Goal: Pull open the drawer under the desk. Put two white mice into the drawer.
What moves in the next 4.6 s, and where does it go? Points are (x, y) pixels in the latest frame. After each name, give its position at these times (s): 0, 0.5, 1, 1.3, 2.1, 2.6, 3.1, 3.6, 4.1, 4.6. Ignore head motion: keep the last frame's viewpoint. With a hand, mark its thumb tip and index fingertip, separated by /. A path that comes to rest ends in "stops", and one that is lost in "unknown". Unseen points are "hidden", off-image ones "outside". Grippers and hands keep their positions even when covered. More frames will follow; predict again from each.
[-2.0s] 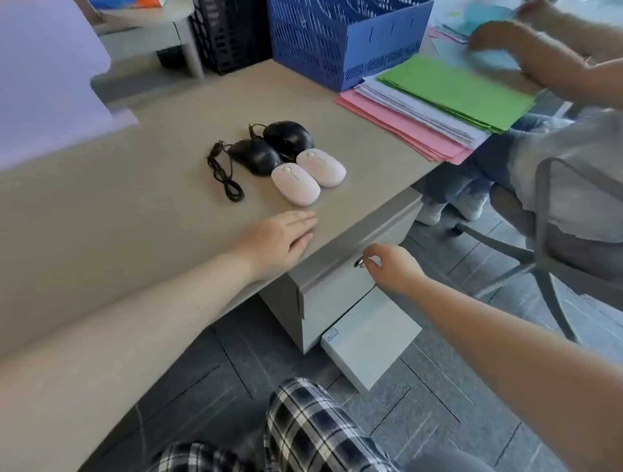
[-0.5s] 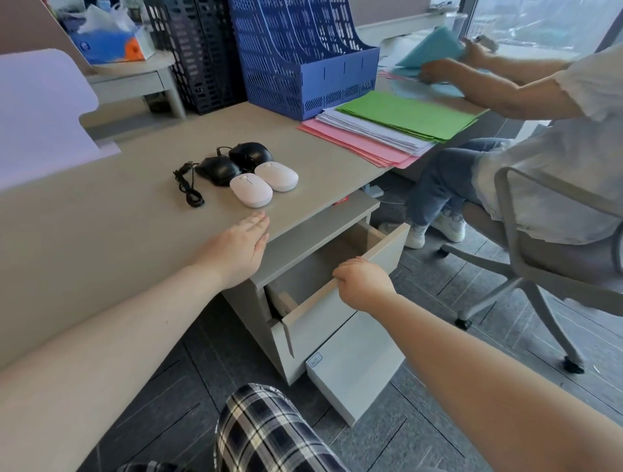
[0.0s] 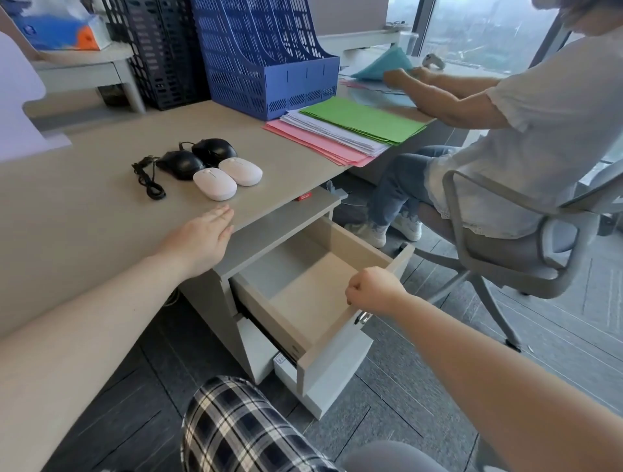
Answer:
beige desk drawer: (321, 297) (326, 309) (335, 314) stops
white wireless mouse: (214, 184) (214, 184) (214, 184) (214, 184) (218, 181) (276, 207) (296, 273) (280, 265) stops
white wireless mouse: (240, 171) (240, 171) (240, 171) (240, 171) (239, 168) (304, 188) (323, 248) (302, 254) (295, 260) (296, 259)
left hand: (228, 225)/(230, 207) (229, 226)/(233, 208) (229, 226)/(231, 208) (225, 199)/(218, 196) (247, 190)/(197, 163) (302, 221)/(257, 191) (319, 285)/(274, 248) (301, 277)/(273, 253) unknown
right hand: (355, 290)/(363, 301) (364, 301)/(375, 311) (347, 293)/(356, 305) (307, 235)/(303, 238) (234, 174)/(240, 165) (298, 200)/(314, 173) (321, 260)/(330, 234) (302, 263)/(311, 249) (295, 275)/(305, 258) (302, 269)/(310, 253)

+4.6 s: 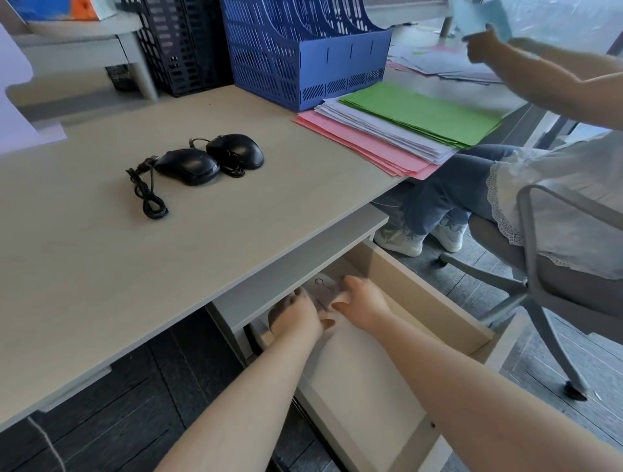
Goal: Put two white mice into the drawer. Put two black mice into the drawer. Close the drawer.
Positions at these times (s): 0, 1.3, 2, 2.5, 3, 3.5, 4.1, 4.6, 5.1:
black wired mouse: (188, 165) (188, 159) (215, 168) (319, 235) (377, 349) (365, 345) (358, 358) (360, 364) (349, 378)
black wired mouse: (235, 152) (232, 148) (246, 151) (366, 214) (408, 313) (383, 321) (374, 329) (382, 340) (382, 340)
left hand: (337, 319)/(292, 283) (218, 168)/(172, 156) (245, 186)/(204, 155) (352, 264)/(296, 200) (411, 376)/(361, 321) (379, 359)/(352, 327) (366, 367)/(335, 329) (369, 371)/(342, 324) (340, 300)/(332, 300)
right hand: (333, 304)/(344, 280) (223, 158)/(243, 134) (240, 161)/(255, 145) (356, 228)/(374, 211) (402, 326)/(409, 301) (379, 333)/(389, 302) (378, 351)/(378, 317) (394, 313)/(399, 298) (479, 356)/(520, 337)

